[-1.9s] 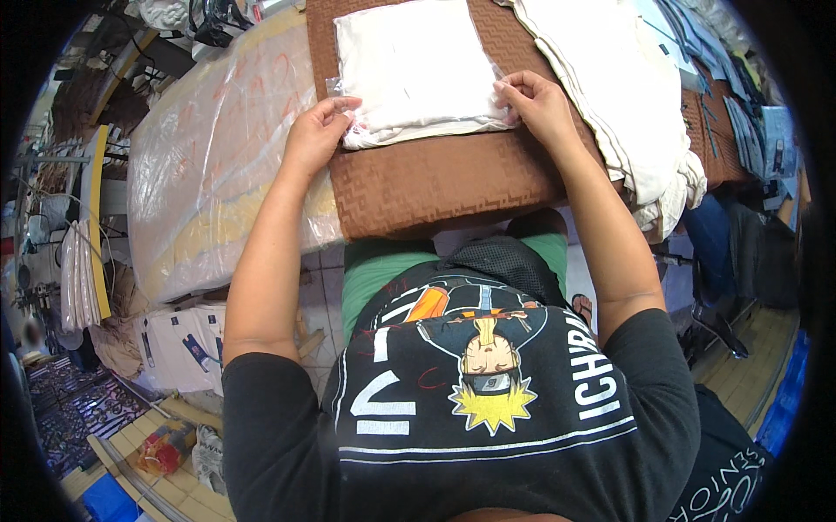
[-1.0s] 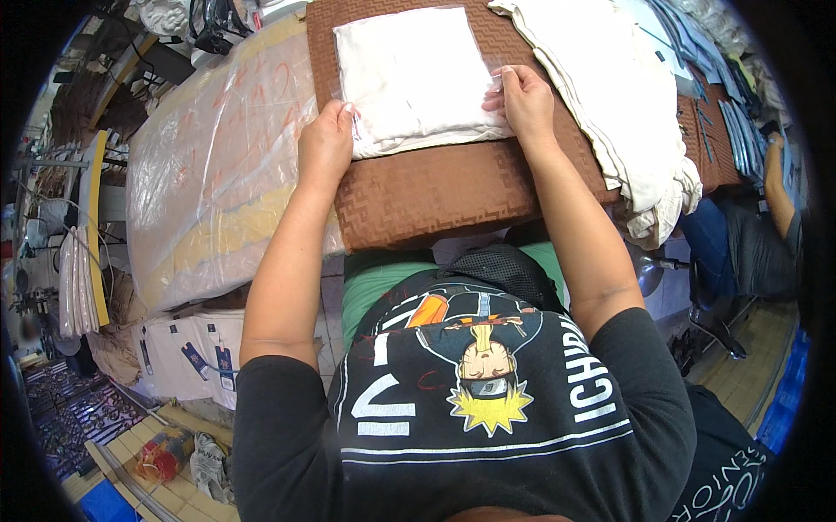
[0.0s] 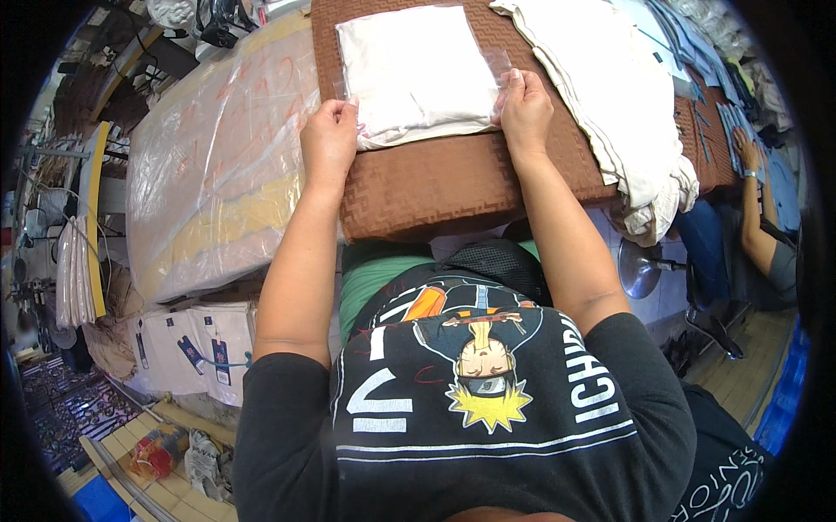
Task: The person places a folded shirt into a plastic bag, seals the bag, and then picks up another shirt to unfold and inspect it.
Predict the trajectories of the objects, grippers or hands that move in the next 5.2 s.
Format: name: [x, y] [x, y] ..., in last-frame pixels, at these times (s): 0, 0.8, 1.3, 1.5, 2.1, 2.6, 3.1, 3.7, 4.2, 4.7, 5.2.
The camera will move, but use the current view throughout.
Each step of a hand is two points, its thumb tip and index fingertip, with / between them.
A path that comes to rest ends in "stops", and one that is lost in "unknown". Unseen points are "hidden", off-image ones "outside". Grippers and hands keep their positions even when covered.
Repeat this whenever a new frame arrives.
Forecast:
left hand: [353, 102]/[350, 115] [350, 102]/[352, 117] [348, 100]/[351, 111] [347, 102]/[352, 112] [346, 106]/[345, 114] [467, 109]/[457, 72] [460, 117]/[445, 79] [398, 70]/[360, 44] [409, 63]/[389, 34] stops
right hand: [512, 70]/[503, 82] [511, 75]/[506, 81] [509, 74]/[510, 84] [506, 74]/[509, 84] [500, 77]/[506, 83] [503, 78]/[509, 85] [478, 73]/[476, 52] [453, 64]/[462, 30] [413, 53]/[411, 24] stops

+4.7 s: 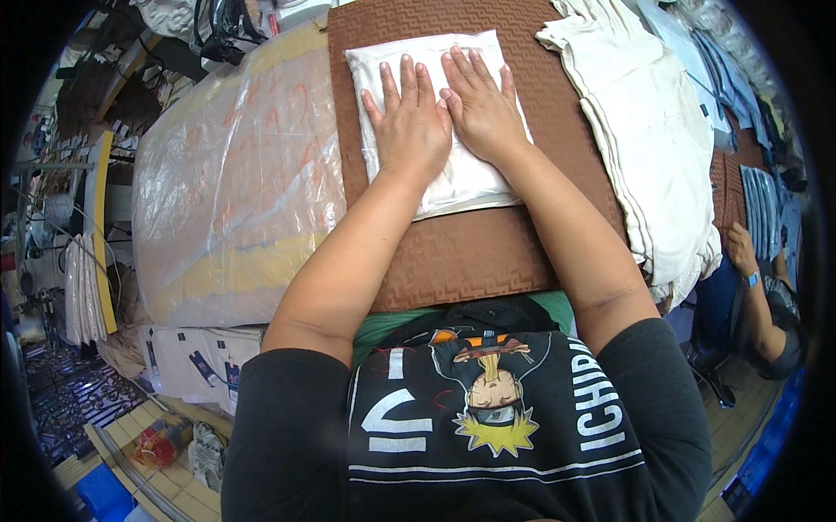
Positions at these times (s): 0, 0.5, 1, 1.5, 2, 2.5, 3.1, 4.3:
left hand: [441, 102]/[420, 66] [444, 98]/[417, 66] [443, 99]/[420, 62] [443, 98]/[419, 63] [444, 101]/[420, 65] [434, 70]/[412, 38] [406, 84]/[376, 53] [395, 213]/[392, 169]

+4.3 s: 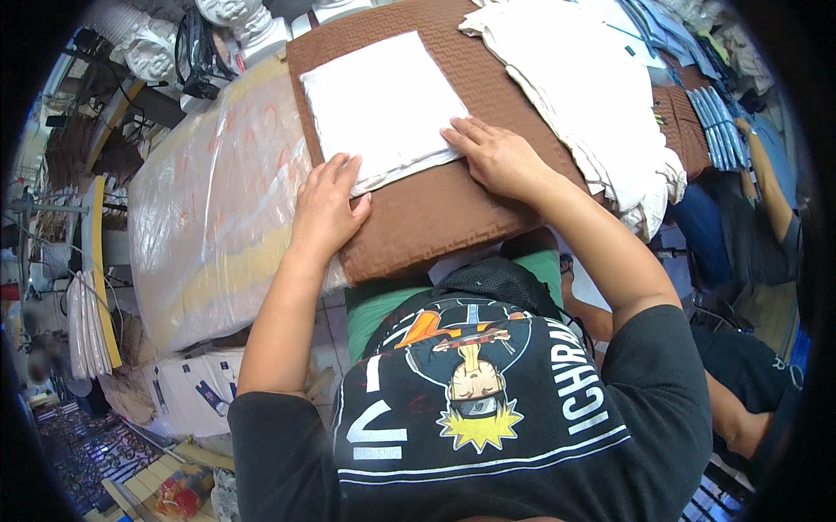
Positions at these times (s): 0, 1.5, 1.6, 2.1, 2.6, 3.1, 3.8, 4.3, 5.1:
folded cream shirt in clear plastic bag: [384, 108] [418, 185] [419, 184] [420, 196] [417, 193] [418, 196] [404, 188] [393, 182] [395, 183]
left hand: [364, 195]/[355, 158] [333, 104]/[332, 92] [343, 103]/[343, 92] [367, 98]/[366, 86] unknown
right hand: [472, 159]/[448, 129] [469, 82]/[468, 70] [462, 82]/[461, 71] [452, 83]/[449, 71] [423, 146]/[431, 109] [424, 147]/[433, 111] [460, 278]/[464, 281] [461, 238]/[458, 229] [426, 233]/[429, 246]

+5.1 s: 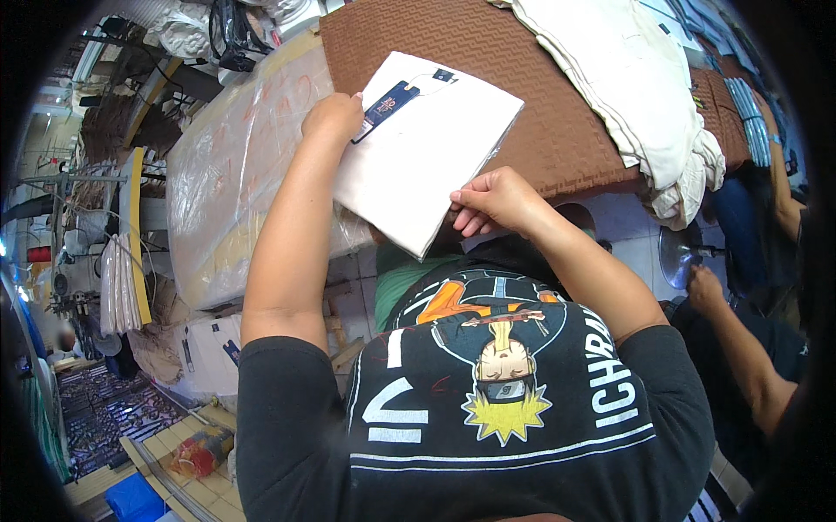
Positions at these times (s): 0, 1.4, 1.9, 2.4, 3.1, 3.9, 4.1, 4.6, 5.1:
folded cream shirt in clear plastic bag: [425, 147] [410, 151] [358, 193] [193, 333] [233, 335] [229, 340] [232, 335] [217, 362] hidden
left hand: [356, 96]/[345, 111] [339, 182]/[323, 167] [309, 267]/[321, 253] [208, 393]/[205, 379] [252, 371]/[250, 376] [241, 375]/[247, 383] [241, 372]/[248, 380] [183, 366]/[180, 367] outside
right hand: [453, 196]/[457, 210] [452, 79]/[449, 55] [410, 158]/[398, 143] [225, 298]/[200, 275] [346, 207]/[332, 191] [399, 180]/[386, 162] [401, 184]/[390, 165] [352, 333]/[337, 291] [535, 390]/[511, 337]

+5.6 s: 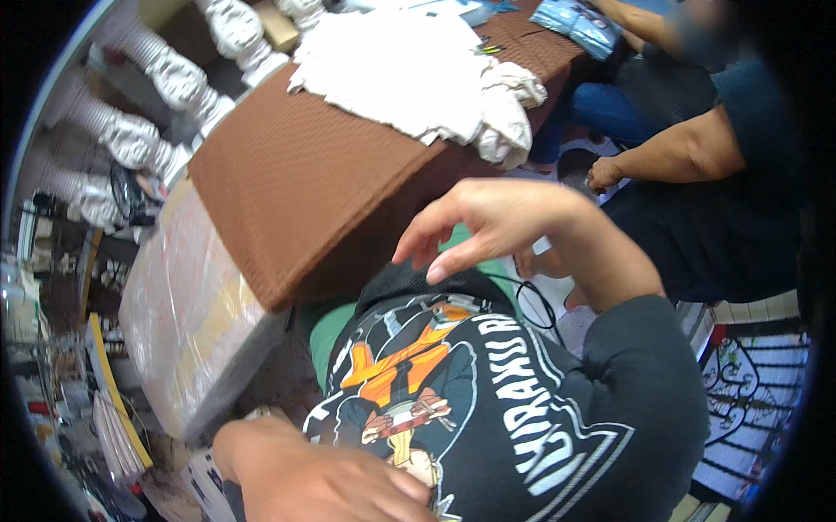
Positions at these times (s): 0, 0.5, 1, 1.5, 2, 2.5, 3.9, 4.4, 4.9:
loose cream shirt with navy tag: [405, 74] [405, 74] [405, 74] [405, 74] [405, 74] [397, 77] [349, 61] [359, 66] [335, 41]
left hand: outside outside [340, 224]/[337, 208] [338, 233]/[338, 223] unknown
right hand: [437, 289]/[404, 263] [641, 485]/[608, 469] [406, 185]/[398, 172] [470, 44]/[470, 44] [454, 31]/[457, 34] [464, 44]/[479, 46] [382, 76]/[386, 77] [373, 91]/[373, 65] [287, 97]/[275, 89]

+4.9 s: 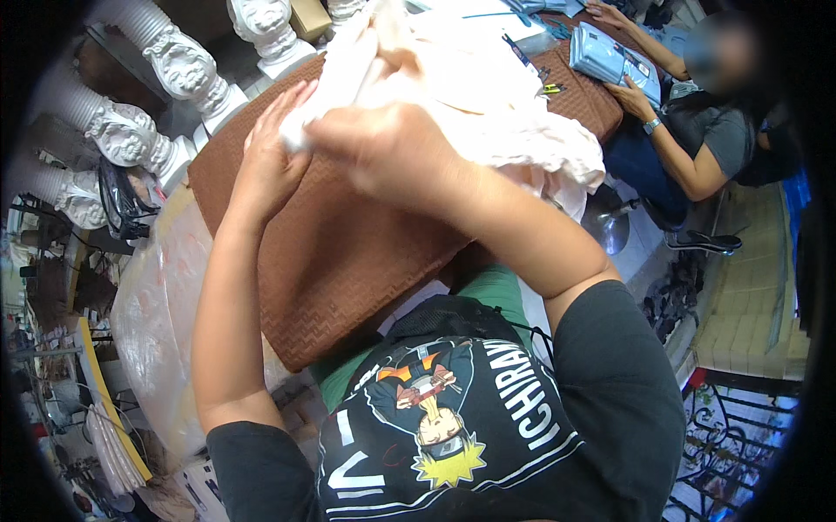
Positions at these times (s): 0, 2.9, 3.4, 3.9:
loose cream shirt with navy tag: [418, 78] [313, 284] [326, 269] [323, 269]
right hand: [338, 146]/[322, 133] [347, 205]/[338, 187] [370, 183]/[371, 177] [367, 169]/[365, 166]

